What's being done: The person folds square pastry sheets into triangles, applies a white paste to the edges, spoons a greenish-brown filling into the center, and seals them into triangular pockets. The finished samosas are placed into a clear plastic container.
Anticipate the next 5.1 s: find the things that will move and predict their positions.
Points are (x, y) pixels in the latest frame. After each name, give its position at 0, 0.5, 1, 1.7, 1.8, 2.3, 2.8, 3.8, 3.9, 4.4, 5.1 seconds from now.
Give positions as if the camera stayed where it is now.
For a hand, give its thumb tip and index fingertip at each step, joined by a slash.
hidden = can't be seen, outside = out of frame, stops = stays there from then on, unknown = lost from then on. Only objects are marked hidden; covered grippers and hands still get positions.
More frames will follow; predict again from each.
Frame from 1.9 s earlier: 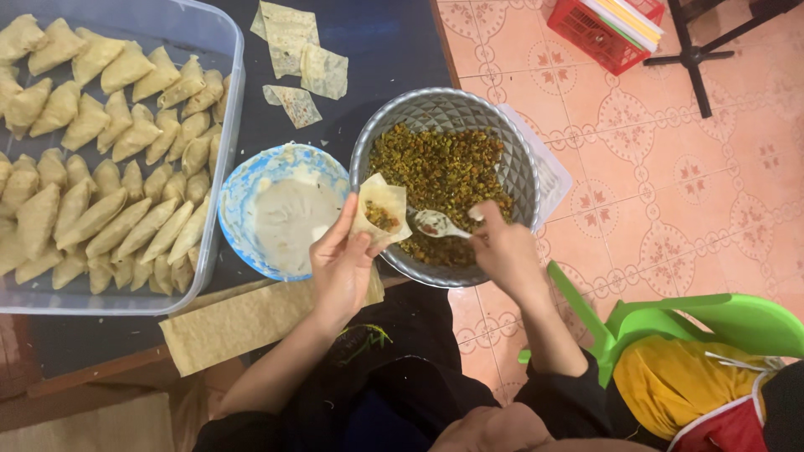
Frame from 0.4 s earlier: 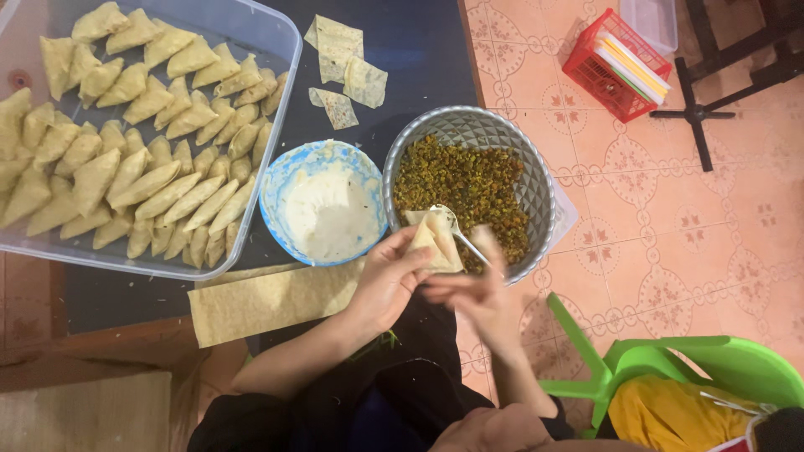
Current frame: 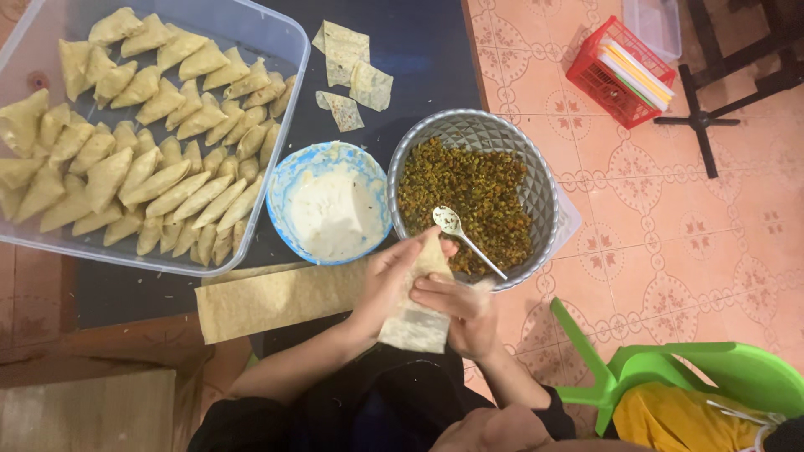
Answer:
pastry sheet folded into a samosa: (423, 289) (438, 267) (389, 251) (410, 273) (424, 293) (406, 280) (389, 254) (381, 265) (377, 265) (312, 278) (74, 162)
left hand: (418, 245)/(439, 229) (417, 274)/(425, 244) (381, 256)/(397, 244) (396, 292)/(397, 235) (396, 342)/(441, 292) (382, 271)/(392, 297) (396, 268)/(386, 233) (381, 266)/(378, 218) (382, 268)/(369, 217) (317, 286)/(318, 285) (174, 296)/(166, 302)
right hand: (452, 303)/(429, 294) (434, 281)/(475, 222) (440, 282)/(439, 259) (420, 283)/(462, 226) (428, 282)/(445, 223) (433, 277)/(472, 235) (429, 264)/(461, 231) (380, 293)/(393, 297) (403, 277)/(399, 279) (379, 294)/(378, 245) (363, 289)/(365, 260)

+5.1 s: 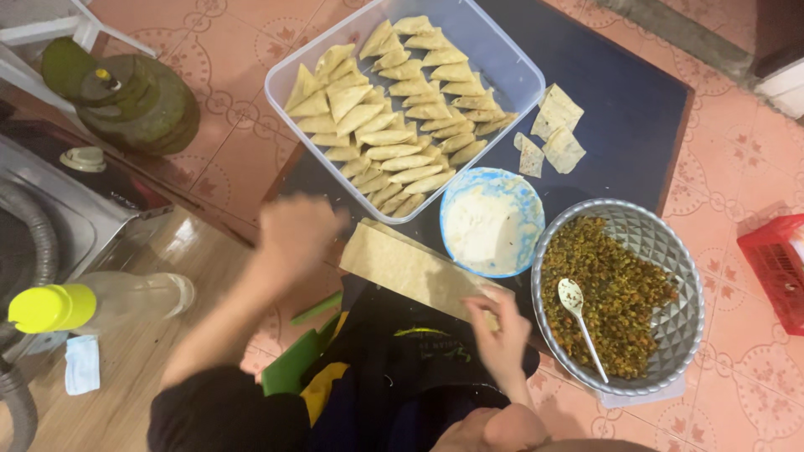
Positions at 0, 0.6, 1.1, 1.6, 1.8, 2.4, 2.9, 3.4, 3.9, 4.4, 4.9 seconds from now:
pastry sheet folded into a samosa: (415, 270) (433, 275) (448, 277) (622, 377) (498, 370) (507, 337) (528, 332) (522, 353) (506, 316) (520, 316) (518, 366)
left hand: (339, 217)/(329, 217) (423, 280)/(425, 281) (431, 291)/(439, 249) (460, 332)/(463, 306) (512, 309)/(538, 339) (508, 332)/(534, 314) (494, 325)/(514, 308) (508, 319)/(520, 267) (496, 294)/(520, 294) (509, 289)/(525, 295) (498, 362)/(532, 352)
right hand: (468, 305)/(485, 284) (429, 292)/(460, 265) (470, 298)/(491, 291) (716, 423)/(753, 420) (535, 391)/(561, 378) (558, 336)/(602, 315) (567, 337)/(585, 298) (525, 358)/(593, 322) (534, 330)/(592, 320) (547, 356)/(590, 342) (554, 359)/(590, 328)

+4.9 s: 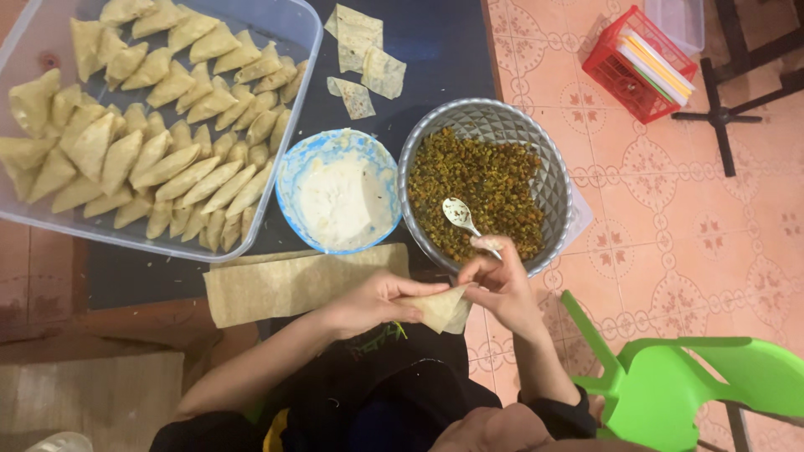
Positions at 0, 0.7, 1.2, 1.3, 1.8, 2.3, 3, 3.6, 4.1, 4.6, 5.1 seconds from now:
white plastic spoon: (475, 230) (471, 200) (478, 235) (476, 241) (503, 239) (540, 234) (484, 244) stops
pastry sheet folded into a samosa: (441, 308) (391, 251) (396, 251) (397, 252) (458, 241) (462, 238) (457, 250) (455, 259) (423, 299) (417, 288) (419, 302)
left hand: (420, 317)/(446, 288) (377, 272)/(372, 227) (382, 272)/(378, 229) (383, 277)/(378, 235) (448, 253)/(446, 216) (448, 259)/(446, 214) (453, 278)/(454, 245) (451, 273)/(453, 249) (424, 264)/(438, 229) (408, 275)/(419, 287) (412, 312)/(432, 297)
right hand: (466, 283)/(480, 240) (498, 204)/(488, 190) (493, 239)/(493, 218) (496, 243)/(497, 221) (528, 251)/(537, 243) (550, 249)/(559, 251) (519, 292)/(534, 251) (496, 280)/(539, 237) (460, 297)/(492, 258) (417, 284)/(415, 263) (415, 268)/(424, 230)

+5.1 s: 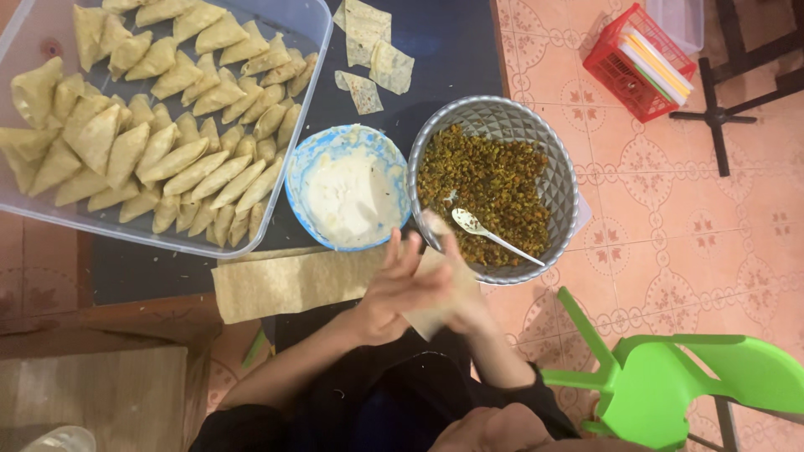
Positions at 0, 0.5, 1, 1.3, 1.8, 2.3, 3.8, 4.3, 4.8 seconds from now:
pastry sheet folded into a samosa: (431, 295) (419, 272) (396, 254) (402, 259) (415, 272) (396, 258) (60, 134) stops
pastry sheet folded into a samosa: hidden hidden hidden hidden hidden hidden (306, 275) (327, 280) (437, 255)
left hand: (424, 305)/(446, 291) (391, 257)/(391, 289) (402, 273)/(397, 236) (401, 277)/(401, 241) (416, 283)/(421, 250) (400, 267)/(385, 212) (259, 304)/(254, 309) (316, 295)/(314, 293) (307, 286)/(302, 281)
right hand: (425, 261)/(434, 224) (446, 269)/(507, 215) (428, 274)/(437, 244) (441, 249)/(432, 244) (449, 265)/(467, 229) (417, 281)/(426, 262) (331, 301)/(336, 256) (346, 285)/(360, 253) (503, 242)/(516, 221)

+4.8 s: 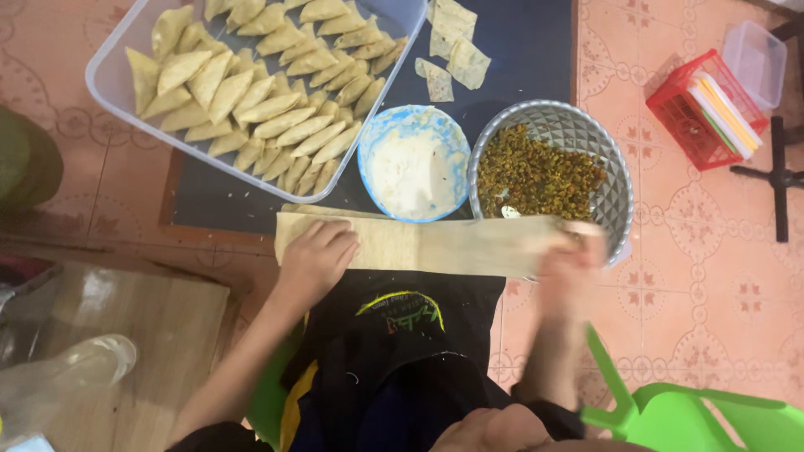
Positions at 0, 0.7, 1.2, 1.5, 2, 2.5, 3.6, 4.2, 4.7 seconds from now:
white plastic spoon: (515, 216) (515, 216) (515, 216) (515, 216) (515, 216) (515, 216) (515, 216) (570, 220) (529, 248)
pastry sheet folded into a samosa: (484, 246) (409, 233) (439, 271) (448, 269) (497, 256) (481, 276) (472, 299) (434, 260) (441, 245)
left hand: (359, 246)/(356, 241) (416, 210)/(434, 205) (430, 261)/(444, 241) (437, 258)/(448, 240) (465, 255)/(487, 221) (464, 258)/(475, 222) (466, 305)/(496, 277) (414, 278)/(428, 243) (426, 256)/(434, 219)
right hand: (556, 242)/(573, 224) (448, 310)/(450, 272) (485, 247)/(518, 206) (499, 238)/(528, 202) (480, 259)/(521, 216) (488, 263)/(500, 227) (503, 292)/(539, 259) (584, 225)/(589, 208) (542, 259)/(555, 241)

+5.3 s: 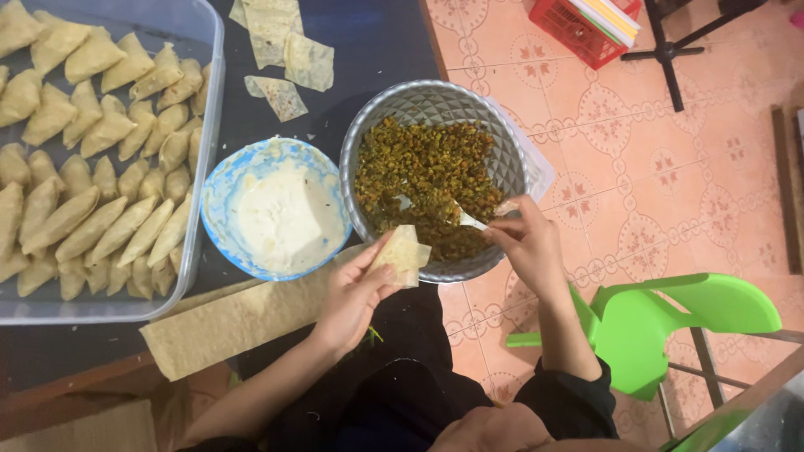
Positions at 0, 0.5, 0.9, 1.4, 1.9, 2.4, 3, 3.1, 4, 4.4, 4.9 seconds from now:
white plastic spoon: (469, 220) (468, 229) (480, 228) (432, 250) stops
pastry sheet folded into a samosa: (401, 256) (408, 246) (424, 241) (402, 251) (395, 276) (362, 318) (368, 276) (349, 282) (332, 292) (273, 287) (246, 287)
left hand: (389, 269)/(391, 237) (398, 257)/(397, 220) (396, 254)/(404, 216) (390, 270)/(385, 232) (391, 288)/(390, 249) (354, 275)/(358, 235) (332, 294)/(334, 271) (344, 295)/(354, 288) (308, 274)/(328, 293) (278, 296)/(260, 262) (248, 308)/(247, 270)
right hand: (488, 231)/(501, 209) (487, 242)/(503, 228) (494, 247)/(510, 250) (460, 279)/(476, 245) (466, 323)/(466, 276) (393, 320)/(355, 328) (367, 284)/(393, 231) (349, 292)/(350, 272) (364, 293)/(400, 237) (312, 274)/(310, 224) (327, 244)/(298, 254)

